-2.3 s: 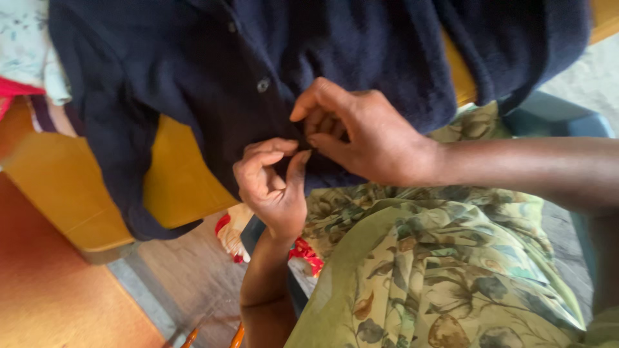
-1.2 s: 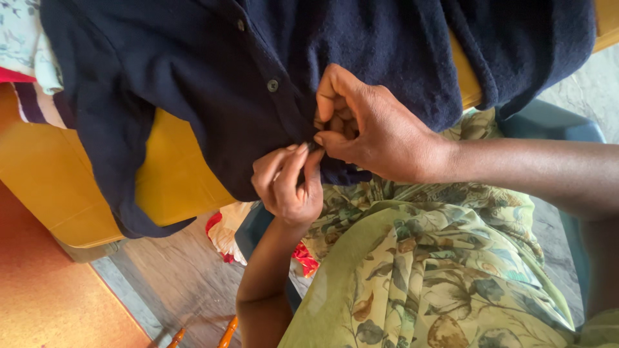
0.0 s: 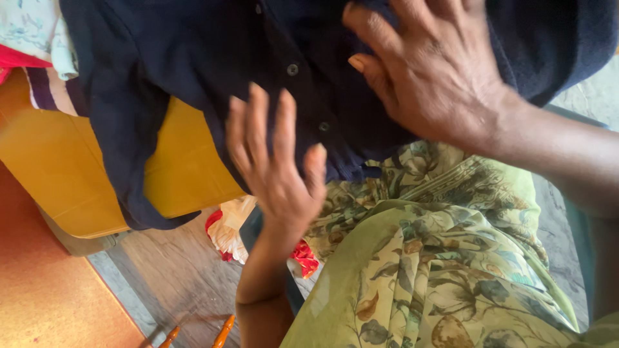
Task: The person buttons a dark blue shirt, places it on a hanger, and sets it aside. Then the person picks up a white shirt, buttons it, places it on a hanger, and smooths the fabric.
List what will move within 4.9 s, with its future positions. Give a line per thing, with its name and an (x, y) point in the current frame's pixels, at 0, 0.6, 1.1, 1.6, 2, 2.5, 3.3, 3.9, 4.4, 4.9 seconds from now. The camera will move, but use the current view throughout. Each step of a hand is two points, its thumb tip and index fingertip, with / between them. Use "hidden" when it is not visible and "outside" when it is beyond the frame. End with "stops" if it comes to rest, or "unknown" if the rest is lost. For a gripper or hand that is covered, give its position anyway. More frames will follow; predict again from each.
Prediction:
dark blue buttoned shirt: (290, 53) (292, 59) (277, 61) (320, 52) (315, 63) (306, 67) (322, 58) (337, 46) (345, 36) (357, 20)
left hand: (319, 151)/(284, 97) (260, 120)/(221, 81) (266, 109)/(225, 65) (336, 140)/(336, 126) (371, 126)/(355, 113) (362, 135)/(352, 125) (354, 131)/(343, 126) (352, 116)/(339, 113) (349, 120)/(341, 106) (348, 114)/(349, 113)
right hand: (360, 60)/(359, 15) (391, 46)/outside (329, 89)/(316, 16) (351, 50)/(345, 7) (370, 81)/(363, 78) (367, 117)/(368, 109) (369, 110)/(367, 94) (373, 108)/(373, 99) (376, 104)/(378, 91) (377, 108)/(382, 94)

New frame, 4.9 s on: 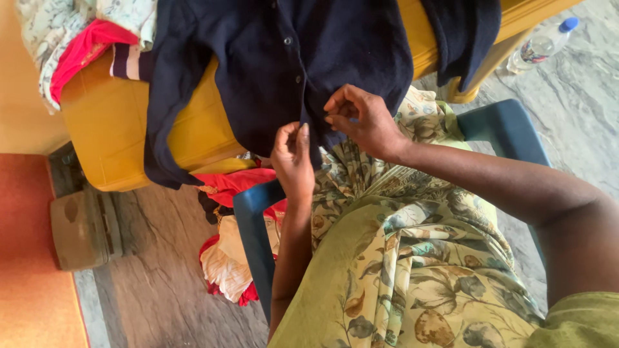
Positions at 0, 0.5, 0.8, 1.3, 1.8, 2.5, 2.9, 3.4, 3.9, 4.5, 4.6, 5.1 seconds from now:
dark blue buttoned shirt: (305, 48) (303, 53) (300, 51) (300, 50) (302, 52) (293, 54) (298, 55) (297, 53) (302, 51) (298, 54) stops
left hand: (304, 128)/(305, 127) (322, 128)/(317, 121) (321, 130)/(319, 121) (316, 132)/(317, 124) (320, 128)/(316, 127) (321, 129)/(314, 131) (321, 127)/(307, 125) (315, 129)/(305, 123) (309, 132)/(304, 128) (298, 131)/(291, 127) (303, 129)/(296, 127) (307, 134)/(293, 128)
right hand: (328, 122)/(331, 109) (331, 124)/(332, 113) (329, 123)/(332, 112) (330, 121)/(332, 110) (331, 124)/(333, 112) (325, 122)/(324, 112) (325, 122)/(326, 107) (326, 127)/(318, 120) (323, 125)/(326, 115) (318, 130)/(320, 121) stops

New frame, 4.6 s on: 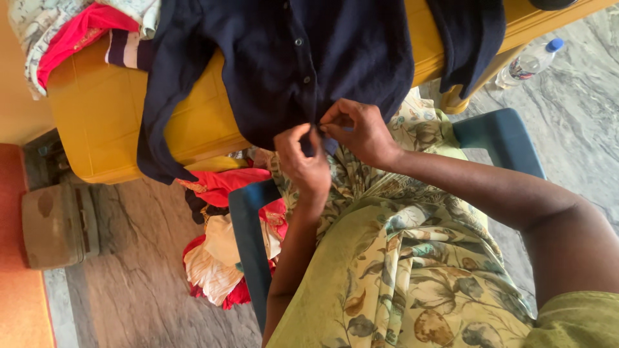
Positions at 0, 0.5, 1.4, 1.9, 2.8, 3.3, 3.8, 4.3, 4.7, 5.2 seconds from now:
dark blue buttoned shirt: (309, 48) (309, 49) (312, 51) (314, 51) (320, 52) (318, 53) (320, 54) (319, 54) (319, 57) (308, 55)
left hand: (311, 127)/(304, 124) (314, 132)/(300, 125) (317, 137)/(298, 128) (323, 138)/(304, 130) (314, 136)/(306, 127) (321, 134)/(325, 122) (318, 132)/(322, 124) (321, 134)/(321, 129) (292, 89)/(263, 64) (293, 104)/(254, 80)
right hand: (323, 127)/(327, 119) (324, 127)/(328, 120) (325, 130)/(327, 121) (338, 130)/(314, 119) (344, 127)/(334, 118) (351, 128)/(332, 120) (338, 128)/(333, 121) (342, 135)/(328, 129) (348, 90)/(366, 30) (362, 103)/(373, 37)

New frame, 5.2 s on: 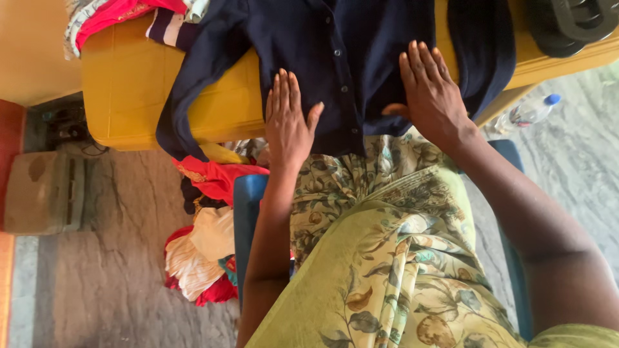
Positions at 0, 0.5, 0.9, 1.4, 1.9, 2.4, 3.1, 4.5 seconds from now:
dark blue buttoned shirt: (343, 58) (340, 86) (325, 122) (339, 121) (342, 144) (346, 139) (348, 174) (210, 192)
black plastic hanger: hidden (308, 10) (302, 40) (316, 46) (321, 78) (324, 65) (337, 123) outside
left hand: (321, 101)/(289, 72) (297, 144)/(301, 124) (278, 87)/(258, 60) (271, 106)/(244, 82) (270, 102)/(255, 84) (281, 95)/(271, 81) (265, 145)/(261, 132) outside
right hand: (384, 111)/(404, 53) (431, 128)/(412, 105) (395, 114)/(395, 76) (398, 101)/(405, 62) (407, 86)/(413, 70) (381, 69)/(391, 43) (408, 124)/(417, 106) outside

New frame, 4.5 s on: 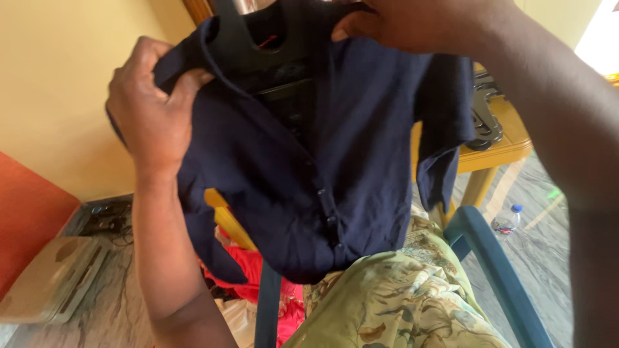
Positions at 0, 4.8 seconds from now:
dark blue buttoned shirt: (309, 155) (172, 95)
left hand: (210, 69)/(176, 70) (241, 156)/(235, 156)
right hand: (344, 35)/(362, 10) (193, 50)/(196, 50)

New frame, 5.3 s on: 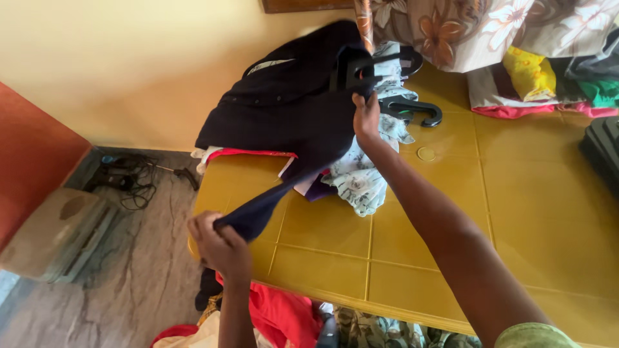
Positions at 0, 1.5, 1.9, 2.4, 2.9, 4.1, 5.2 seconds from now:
dark blue buttoned shirt: (285, 102) (316, 105) (316, 111) (311, 103) (308, 106) (306, 107) (297, 120)
black plastic hanger: (360, 70) (385, 102) (381, 106) stops
left hand: (221, 222)/(222, 216) (231, 115)/(233, 114) (312, 110)/(308, 93) (334, 131)/(323, 114) (336, 132)/(326, 115) (337, 132)/(325, 116) (314, 120)/(305, 109)
right hand: (357, 95)/(360, 89) (413, 124)/(413, 113) (408, 124)/(414, 115) (409, 123)/(414, 116) (412, 133)/(435, 94) (404, 126)/(416, 104) (403, 136)/(416, 107)

